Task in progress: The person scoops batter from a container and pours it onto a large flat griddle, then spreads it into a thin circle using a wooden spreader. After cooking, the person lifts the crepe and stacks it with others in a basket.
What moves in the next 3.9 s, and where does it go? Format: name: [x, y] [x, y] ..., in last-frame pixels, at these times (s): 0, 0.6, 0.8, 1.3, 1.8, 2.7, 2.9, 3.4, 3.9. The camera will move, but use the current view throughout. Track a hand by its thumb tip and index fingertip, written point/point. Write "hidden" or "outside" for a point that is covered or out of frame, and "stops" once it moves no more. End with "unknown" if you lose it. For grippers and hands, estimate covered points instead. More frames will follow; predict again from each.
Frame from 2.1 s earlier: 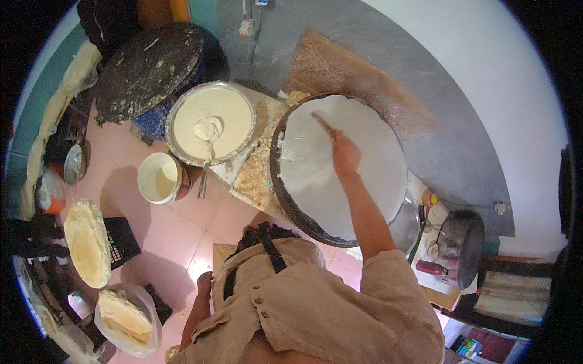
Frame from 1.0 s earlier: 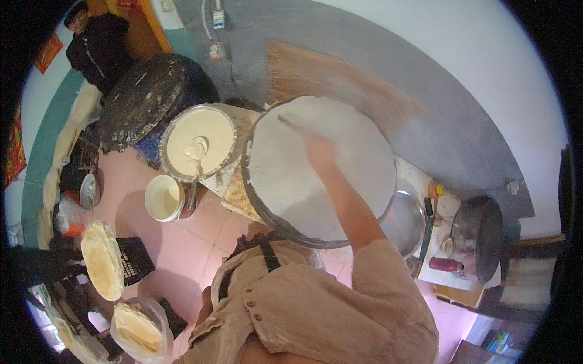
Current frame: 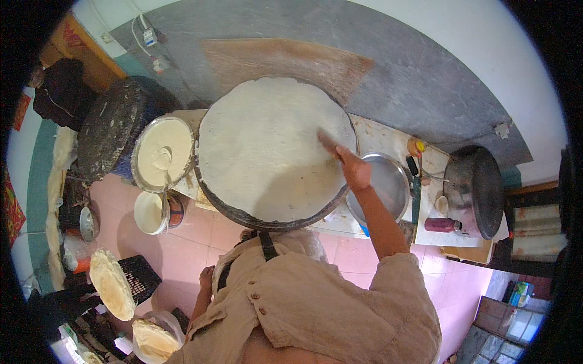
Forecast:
brown wooden spreader: [329, 143] [350, 124] [352, 122] [336, 137] [385, 179] [355, 164] [356, 164] stops
left hand: [212, 268]/[214, 267] [217, 269]/[218, 265] [222, 269]/[223, 266] [216, 278]/[218, 276] [225, 273]/[226, 272] [217, 294]/[218, 291] [226, 295]/[224, 293] [225, 287]/[224, 286] [210, 287]/[212, 284]
right hand: [345, 158]/[340, 149] [350, 130]/[352, 127] [353, 128]/[357, 127] [347, 153]/[344, 146] [379, 193]/[386, 188] [347, 171]/[349, 169] [348, 173]/[349, 170] [387, 212]/[389, 210] [367, 230]/[364, 238]

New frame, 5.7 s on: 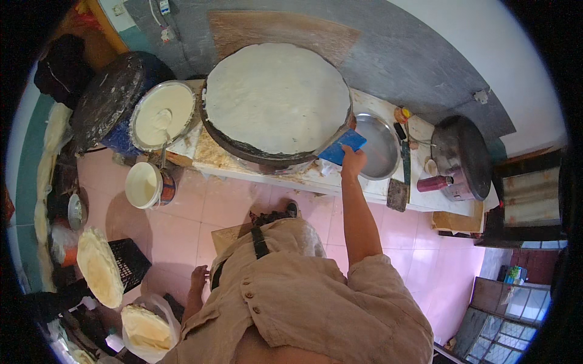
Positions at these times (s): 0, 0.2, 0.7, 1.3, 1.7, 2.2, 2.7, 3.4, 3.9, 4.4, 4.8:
blue plastic scraper: [342, 147] [344, 145] [355, 128] [362, 98] [348, 73] [313, 48] [280, 38] [262, 35] [229, 50] [195, 93] [215, 137]
left hand: [204, 267]/[207, 266] [206, 257]/[208, 256] [213, 262]/[215, 260] [226, 242]/[228, 241] [234, 254]/[236, 252] [251, 280]/[253, 277] [261, 284]/[263, 283] [274, 297]/[277, 296] [271, 286]/[273, 284] [280, 287]/[283, 286] [286, 287]/[288, 286]
right hand: [345, 147]/[346, 154] [346, 145]/[348, 153] [356, 131]/[360, 137] [359, 100]/[367, 105] [344, 76]/[354, 77] [314, 50]/[319, 48] [281, 41]/[280, 37] [262, 36]/[262, 28] [233, 50]/[227, 44] [203, 89]/[191, 88] [218, 131]/[205, 136]

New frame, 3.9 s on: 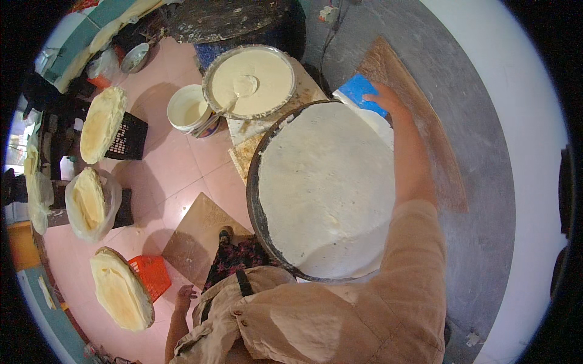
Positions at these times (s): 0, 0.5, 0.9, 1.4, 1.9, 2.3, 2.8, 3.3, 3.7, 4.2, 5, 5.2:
blue plastic scraper: [361, 96] [287, 105] [256, 171] [240, 271] [326, 289] [347, 278] [323, 262] [209, 227] [227, 254] [292, 319] hidden hidden
left hand: [190, 287]/[193, 286] [194, 294]/[198, 294] [198, 298]/[201, 297] [184, 285]/[186, 282] [172, 240]/[175, 239] [174, 235]/[177, 234] [180, 238]/[183, 238] [176, 237]/[178, 237] [168, 245]/[170, 243] [169, 246]/[172, 244] [195, 287]/[195, 281] [199, 298]/[198, 291]
right hand: [364, 99]/[367, 85] [297, 109]/[291, 93] [264, 168]/[251, 156] [252, 262]/[245, 256] [330, 295]/[334, 289] [352, 280]/[355, 279] [328, 263]/[336, 266] [216, 228]/[223, 224] [228, 259]/[233, 247] [293, 325]/[296, 324] [299, 277]/[300, 276] [281, 271]/[283, 268]

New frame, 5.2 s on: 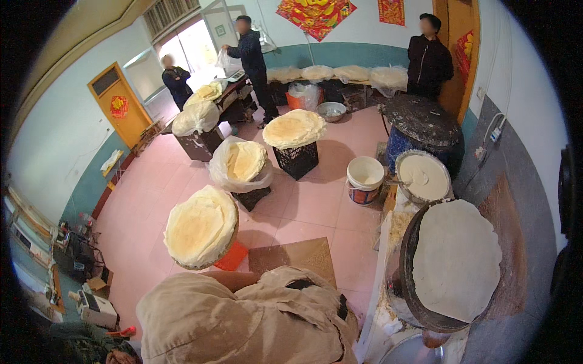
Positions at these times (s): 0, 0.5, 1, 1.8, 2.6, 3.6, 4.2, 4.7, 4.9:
left hand: [279, 287]/[281, 284] [252, 285]/[253, 281] [250, 277]/[252, 274] [231, 252]/[229, 244] [225, 256]/[220, 249] stops
right hand: [358, 320]/[359, 321] [343, 314]/[345, 313] [336, 306]/[339, 305] [349, 308]/[353, 305] [367, 292]/[372, 289] [358, 305]/[359, 304] [349, 303]/[350, 302] [344, 306]/[345, 304] [343, 303]/[345, 301]

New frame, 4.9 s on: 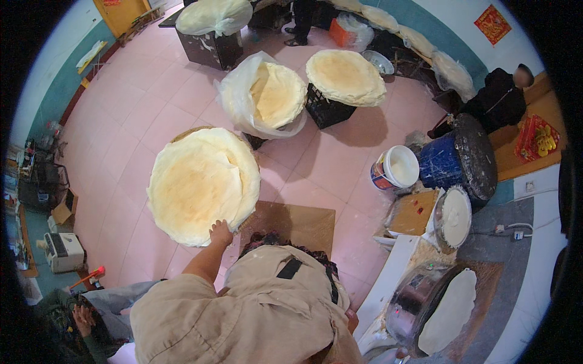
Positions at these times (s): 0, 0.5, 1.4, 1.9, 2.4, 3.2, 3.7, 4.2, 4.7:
thin pale yellow crepe: [278, 96] [278, 96] [278, 96] [277, 101] [277, 102] [272, 86] [320, 85] [352, 87] [368, 63]
left hand: [229, 233]/[224, 223] [240, 223]/[232, 218] [295, 145]/[294, 143] [277, 139]/[276, 137] [279, 139]/[278, 136] [287, 139]/[281, 137] [293, 103]/[303, 106] [303, 77]/[312, 80] [336, 42]/[333, 43]
right hand: [349, 310]/[349, 307] [367, 273]/[367, 270] [337, 111]/[335, 107] [282, 85]/[282, 78] [285, 84]/[286, 83] [294, 81]/[291, 80] [343, 53]/[342, 53] [392, 74]/[390, 74] [413, 61]/[412, 60]

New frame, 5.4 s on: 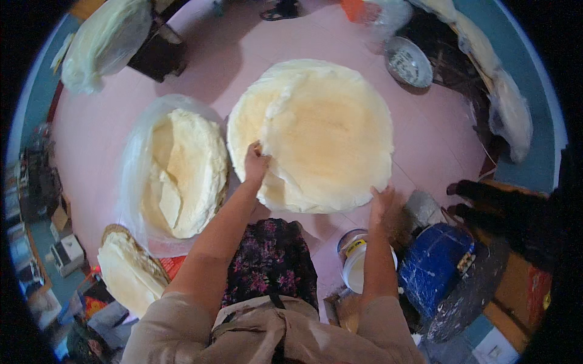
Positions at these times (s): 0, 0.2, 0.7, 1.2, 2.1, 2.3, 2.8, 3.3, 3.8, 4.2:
thin pale yellow crepe: [167, 196] [167, 196] [166, 194] [143, 196] [126, 191] [154, 183] [199, 177] [345, 95] [303, 139] [295, 141]
left hand: [268, 158]/[259, 143] [255, 163]/[244, 150] [185, 193]/[170, 185] [144, 190]/[146, 188] [78, 203]/[84, 173] [91, 186]/[98, 153] [112, 165]/[125, 116] [223, 5]/[232, 7] [240, 117]/[247, 118] [232, 131]/[232, 127]
right hand: [374, 188]/[388, 181] [374, 194]/[387, 188] [291, 231]/[295, 222] [237, 231]/[239, 225] [210, 213]/[200, 212] [241, 198]/[235, 191] [274, 184]/[262, 171] [454, 149]/[459, 142] [297, 196]/[301, 194] [277, 204]/[284, 199]

